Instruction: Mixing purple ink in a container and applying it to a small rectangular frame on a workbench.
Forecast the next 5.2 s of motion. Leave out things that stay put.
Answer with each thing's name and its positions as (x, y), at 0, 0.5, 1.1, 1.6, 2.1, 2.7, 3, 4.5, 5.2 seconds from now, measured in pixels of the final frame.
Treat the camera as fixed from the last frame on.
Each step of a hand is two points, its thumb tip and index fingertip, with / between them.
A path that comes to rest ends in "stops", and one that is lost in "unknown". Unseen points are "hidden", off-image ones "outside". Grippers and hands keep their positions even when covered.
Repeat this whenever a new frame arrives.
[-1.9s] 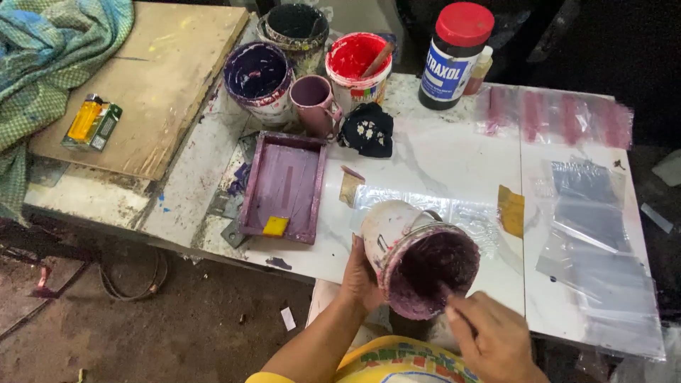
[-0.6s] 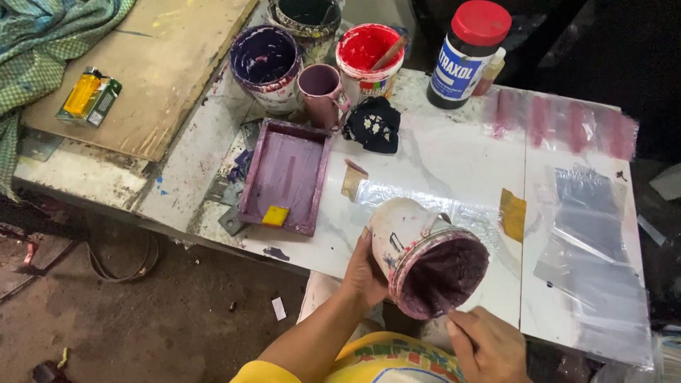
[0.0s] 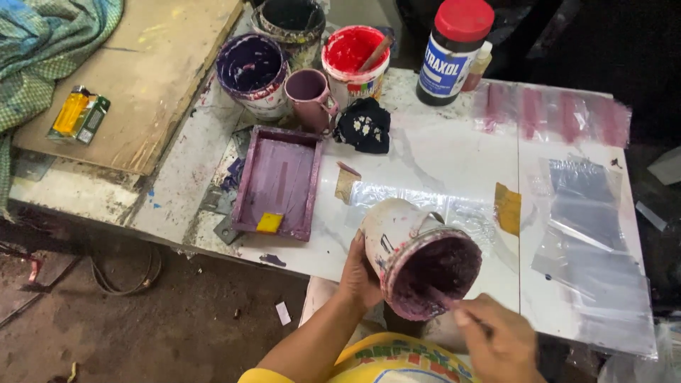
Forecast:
ink-coated stirring stick: (451, 304) (477, 301) (474, 295) (456, 290) (445, 301) (448, 291) (455, 294) (460, 286) (443, 298)
right hand: (459, 313)/(450, 303) (493, 336)/(492, 325) (489, 317)/(491, 311) (467, 305)/(458, 292) (464, 321)/(453, 310) (469, 317)/(464, 305) (467, 309)/(461, 299) (462, 300)/(459, 290) (448, 307)/(442, 300)

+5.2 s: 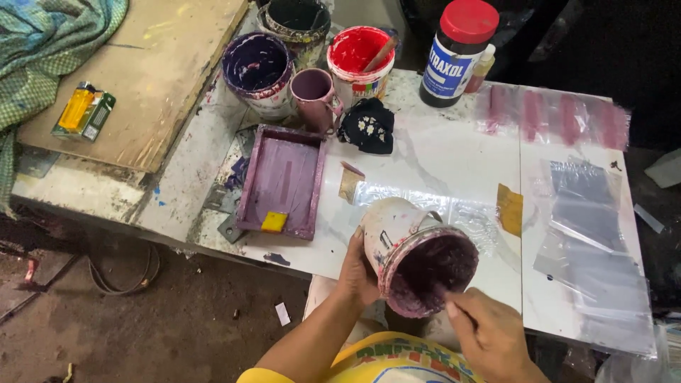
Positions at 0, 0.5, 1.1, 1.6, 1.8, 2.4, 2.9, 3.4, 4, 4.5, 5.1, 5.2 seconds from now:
ink-coated stirring stick: (447, 297) (447, 298) (462, 283) (450, 298) (446, 304) (470, 290) (451, 300) (462, 288) (465, 296) (457, 297) (465, 289) (453, 302)
right hand: (452, 305)/(446, 299) (474, 325)/(462, 313) (483, 304)/(475, 290) (458, 308)/(447, 298) (460, 315)/(453, 303) (481, 317)/(480, 304) (456, 315)/(448, 301) (461, 301)/(462, 291) (475, 314)/(468, 302) (456, 309)/(454, 306) (468, 302)/(462, 298) (462, 311)/(451, 300)

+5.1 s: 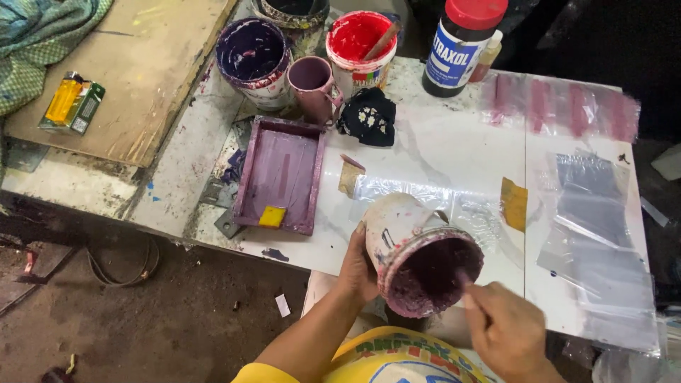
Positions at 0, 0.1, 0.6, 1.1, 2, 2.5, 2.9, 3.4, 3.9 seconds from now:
ink-coated stirring stick: (468, 285) (455, 298) (474, 289) (455, 298) (471, 286) (457, 298) (465, 290) (456, 294) (474, 288)
right hand: (470, 299)/(464, 294) (464, 307)/(453, 297) (486, 317)/(482, 305) (463, 309)/(454, 298) (474, 306)/(469, 288) (467, 311)/(459, 305) (487, 312)/(475, 299) (459, 307)/(455, 299) (479, 305)/(470, 282)

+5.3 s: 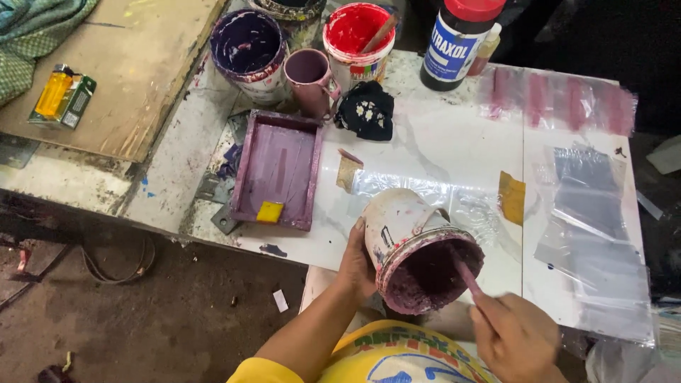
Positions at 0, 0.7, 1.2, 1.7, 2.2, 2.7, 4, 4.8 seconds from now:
ink-coated stirring stick: (475, 288) (470, 284) (461, 294) (456, 291) (473, 284) (453, 292) (458, 290) (470, 272)
right hand: (477, 305)/(473, 294) (468, 298)/(465, 287) (487, 310)/(475, 296) (457, 301)/(453, 293) (486, 302)/(479, 290) (457, 302)/(452, 292) (457, 299)/(456, 290) (483, 278)/(475, 266)

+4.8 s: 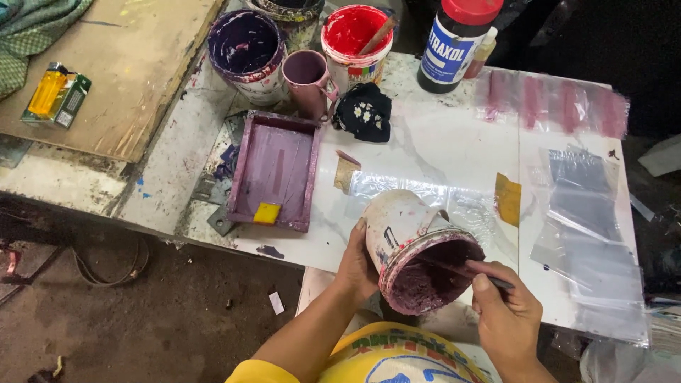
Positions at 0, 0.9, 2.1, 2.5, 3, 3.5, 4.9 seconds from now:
ink-coated stirring stick: (466, 271) (463, 287) (452, 295) (458, 295) (449, 307) (452, 299) (477, 288)
right hand: (479, 277)/(471, 265) (473, 295)/(474, 291) (456, 304)/(451, 298) (469, 307)/(460, 296) (459, 320)/(454, 315) (462, 312)/(456, 306) (479, 308)/(483, 291)

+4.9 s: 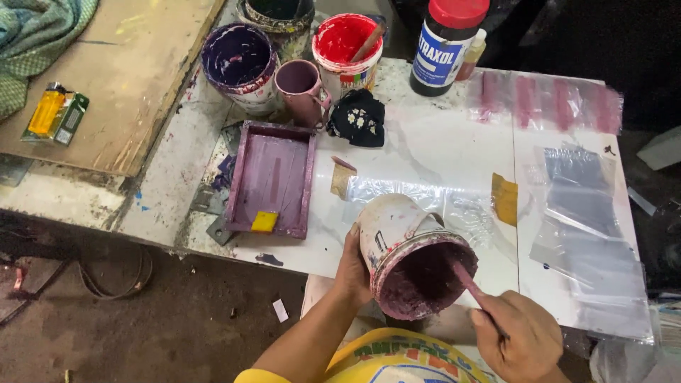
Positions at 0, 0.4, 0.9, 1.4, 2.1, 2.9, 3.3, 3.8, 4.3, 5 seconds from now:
ink-coated stirring stick: (475, 289) (469, 293) (446, 295) (467, 292) (461, 293) (461, 288) (451, 296) (467, 295) (474, 290) (474, 289)
right hand: (478, 309)/(481, 292) (472, 311)/(472, 297) (446, 306)/(445, 298) (479, 306)/(476, 294) (474, 311)/(470, 298) (459, 301)/(457, 293) (453, 304)/(449, 299) (469, 301)/(461, 289) (480, 306)/(475, 293) (474, 304)/(472, 292)

